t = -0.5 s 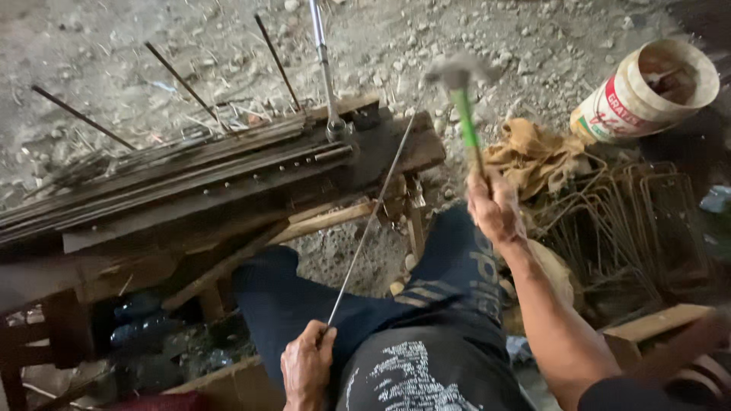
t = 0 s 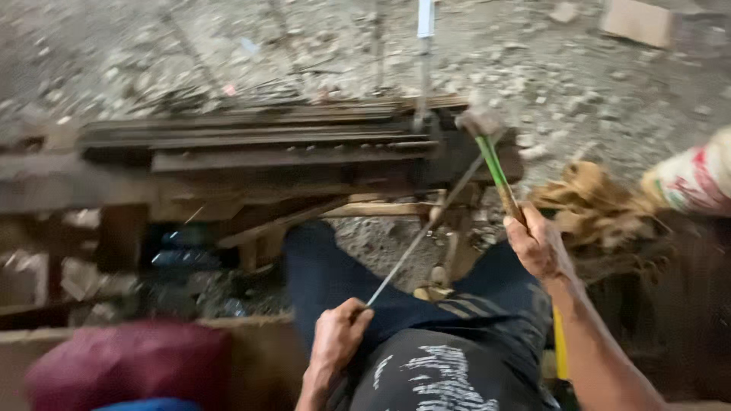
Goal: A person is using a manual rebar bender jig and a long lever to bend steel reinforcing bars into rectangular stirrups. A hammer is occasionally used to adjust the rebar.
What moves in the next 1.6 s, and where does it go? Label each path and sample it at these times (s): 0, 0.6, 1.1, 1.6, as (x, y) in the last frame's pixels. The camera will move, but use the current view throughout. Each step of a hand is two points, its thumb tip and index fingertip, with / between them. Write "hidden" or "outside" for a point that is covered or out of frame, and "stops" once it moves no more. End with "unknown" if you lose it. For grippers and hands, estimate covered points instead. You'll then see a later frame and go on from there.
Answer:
green-handled claw hammer: (493, 166) (138, 184) (162, 186) (162, 186)
straight thin steel rebar: (432, 223) (431, 211) (417, 213) (410, 213)
left hand: (370, 314)/(367, 317) (364, 311)/(366, 310) (350, 308)/(354, 300) (306, 308)/(313, 306)
right hand: (506, 219)/(506, 221) (196, 196)/(177, 182) (273, 184)/(262, 165) (530, 130)/(536, 119)

